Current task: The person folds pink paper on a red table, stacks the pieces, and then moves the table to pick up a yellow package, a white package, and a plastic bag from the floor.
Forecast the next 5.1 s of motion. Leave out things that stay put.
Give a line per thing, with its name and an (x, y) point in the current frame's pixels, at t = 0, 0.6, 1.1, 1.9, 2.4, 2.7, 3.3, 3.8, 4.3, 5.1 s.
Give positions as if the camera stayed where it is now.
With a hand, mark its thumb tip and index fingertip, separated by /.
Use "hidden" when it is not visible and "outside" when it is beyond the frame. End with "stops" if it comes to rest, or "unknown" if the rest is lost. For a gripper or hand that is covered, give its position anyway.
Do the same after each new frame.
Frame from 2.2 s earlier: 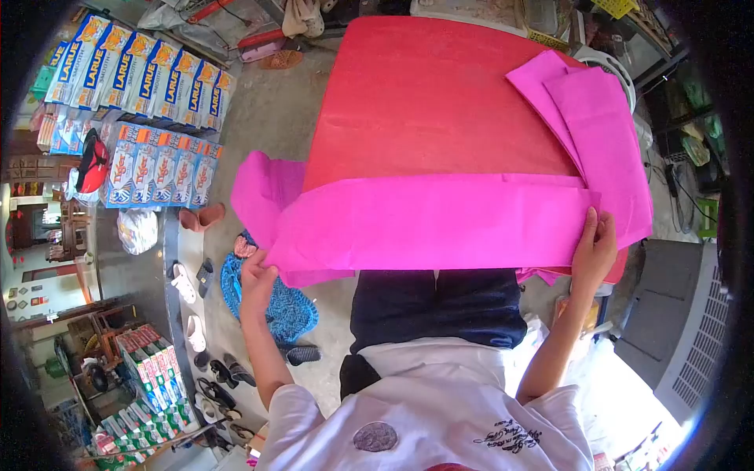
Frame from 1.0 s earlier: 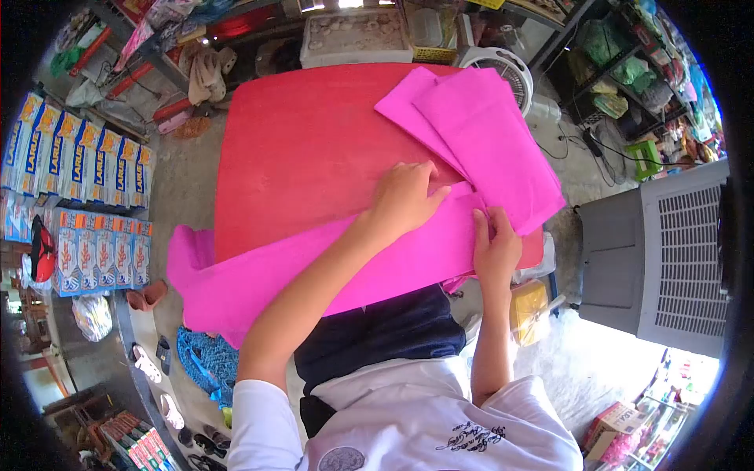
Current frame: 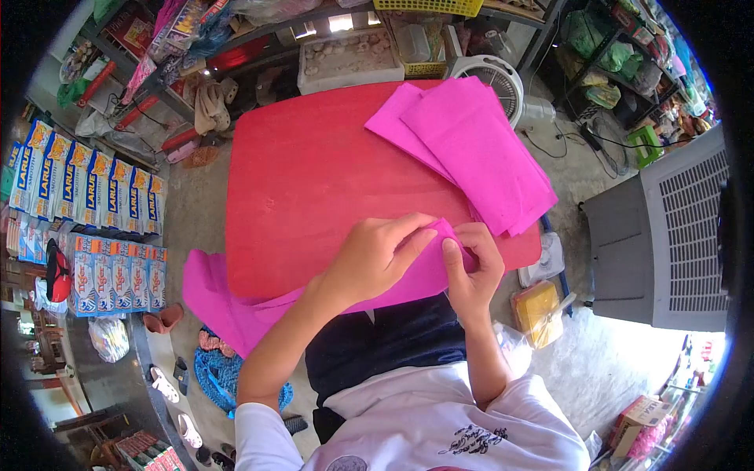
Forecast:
long pink paper sheet: (406, 280) (407, 281) (404, 281) (399, 287) (380, 290) (352, 295) (334, 291) (337, 285) (337, 295) (302, 308)
left hand: (431, 237)/(430, 220) (425, 243)/(429, 221) (423, 240)/(422, 224) (414, 243)/(411, 228) (391, 274)/(370, 239) (354, 280)/(330, 260) (320, 283)/(295, 291) (321, 294)/(291, 294) (312, 305)/(283, 308) (283, 266)/(276, 259)
right hand: (444, 243)/(450, 243) (439, 242)/(443, 244) (435, 244)/(439, 246) (428, 235)/(433, 221) (420, 212)/(424, 208) (402, 211)/(407, 207) (403, 189)/(407, 185) (391, 181)/(396, 179) (386, 189)/(389, 187) (370, 325)/(367, 276)

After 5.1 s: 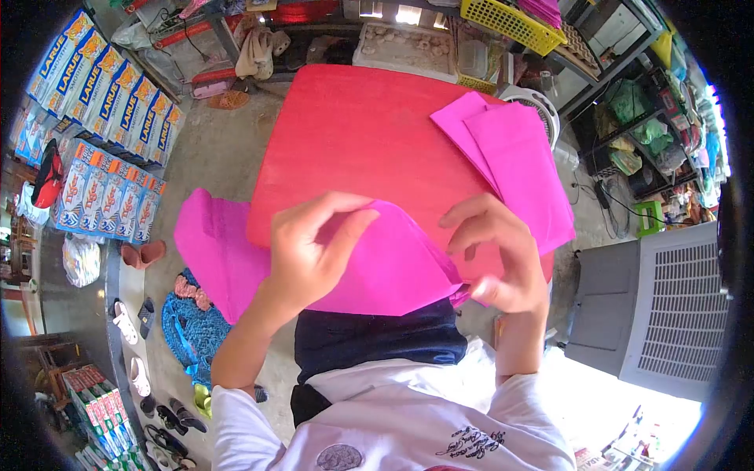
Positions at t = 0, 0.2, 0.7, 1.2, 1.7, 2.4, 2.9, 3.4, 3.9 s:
long pink paper sheet: (377, 265) (375, 262) (354, 254) (368, 282) (381, 259) (386, 251) (382, 248) (384, 235) (382, 246)
left hand: (369, 216)/(363, 206) (355, 209)/(350, 200) (334, 202)/(331, 195) (367, 220)/(364, 206) (367, 249)/(346, 220) (374, 240)/(349, 224) (356, 234)/(334, 242) (373, 247)/(340, 243) (354, 271)/(321, 270)
right hand: (458, 293)/(456, 247) (435, 323)/(436, 282) (444, 264)/(447, 242) (382, 215)/(383, 201) (429, 191)/(431, 185) (435, 182)/(440, 174) (432, 165)/(436, 159) (433, 142)/(438, 138) (495, 147)/(498, 143)

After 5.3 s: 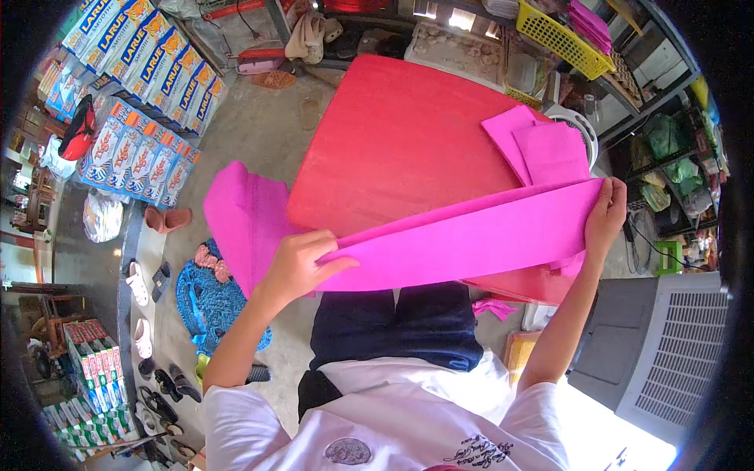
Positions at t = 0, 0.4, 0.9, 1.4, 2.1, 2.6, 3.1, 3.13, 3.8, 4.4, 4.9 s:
long pink paper sheet: (442, 241) (446, 236) (454, 226) (456, 217) (447, 212) (517, 203) (493, 219) (493, 219) (486, 221) stops
left hand: (353, 264)/(331, 257) (342, 235)/(323, 231) (345, 197)/(319, 191) (347, 192)/(322, 189) (344, 173)/(326, 168) (529, 211)/(515, 175) (506, 196)/(492, 190) (503, 195)/(489, 189) (482, 202)/(457, 202) (476, 223)/(447, 207) (475, 215)/(454, 202)
right hand: (609, 179)/(606, 179) (612, 185)/(609, 184) (613, 197)/(612, 197) (607, 195)/(606, 197) (607, 196)/(605, 197) (619, 159)/(614, 156) (576, 157)/(578, 157) (575, 157)/(576, 157) (570, 158)/(570, 157) (570, 162)/(569, 159) (575, 168)/(573, 166)

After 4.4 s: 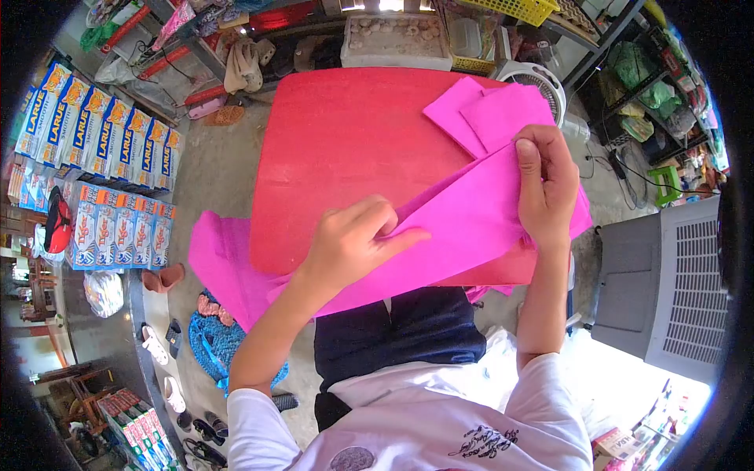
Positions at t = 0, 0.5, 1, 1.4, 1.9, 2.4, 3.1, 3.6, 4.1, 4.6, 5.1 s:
long pink paper sheet: (426, 245) (428, 244) (430, 247) (431, 248) (425, 256) (418, 242) (413, 229) (411, 233) (409, 231) (410, 228) (406, 210)
left hand: (421, 240)/(381, 235) (417, 233)/(387, 227) (413, 248)/(395, 228) (397, 261)/(379, 244) (375, 266)/(355, 254) (350, 256)/(339, 253) (352, 237)/(341, 212) (355, 241)/(345, 220) (358, 243)/(330, 234) (343, 230)/(319, 231) (335, 199)/(318, 195)
right hand: (517, 141)/(517, 136) (525, 146)/(523, 142) (538, 143)/(534, 141) (548, 143)/(545, 143) (572, 134)/(565, 134) (561, 130)/(560, 130) (550, 126)/(550, 126) (554, 123)/(553, 124) stops

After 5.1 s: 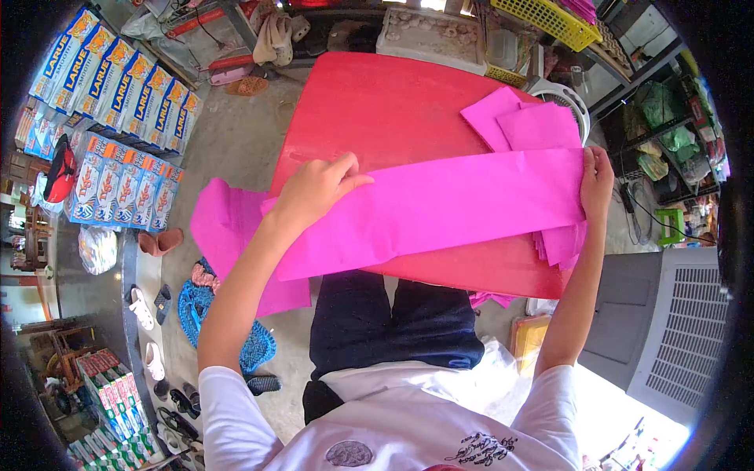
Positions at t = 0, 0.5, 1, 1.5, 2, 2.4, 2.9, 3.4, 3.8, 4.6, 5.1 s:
long pink paper sheet: (434, 206) (432, 191) (427, 196) (423, 197) (419, 196) (415, 196) (421, 197) stops
left hand: (367, 183)/(349, 176) (369, 166)/(342, 158) (351, 174)/(329, 167) (340, 169)/(320, 164) (320, 232)/(310, 188) (295, 230)/(290, 189) (289, 230)/(287, 190) (302, 237)/(323, 204) (315, 249)/(344, 224) (348, 262)/(319, 201) (433, 269)/(417, 210)
right hand: (588, 150)/(585, 151) (585, 154)/(583, 154) (579, 156)/(577, 155) (575, 157)/(574, 155) (575, 158)/(574, 157) (574, 158)/(574, 156) stops

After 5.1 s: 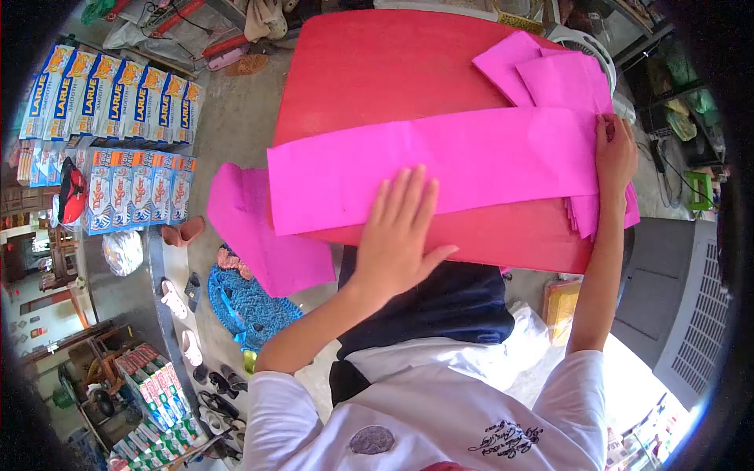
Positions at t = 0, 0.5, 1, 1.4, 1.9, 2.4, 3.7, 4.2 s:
long pink paper sheet: (438, 164) (440, 163) (443, 164) (445, 164) (451, 165) (450, 165) (368, 193) (374, 179)
left hand: (453, 246)/(430, 180) (265, 252)/(237, 218) (465, 258)/(446, 195) (454, 264)/(436, 199) (454, 263)/(437, 200) (454, 262)/(436, 200) (270, 225)/(230, 212) (388, 260)/(374, 217)
right hand: (603, 118)/(606, 116) (602, 117)/(606, 115) (602, 116)/(607, 116) (624, 121)/(625, 117) (495, 256)/(520, 207) (554, 224)/(554, 199) (442, 269)/(458, 218) (365, 285)/(373, 227)

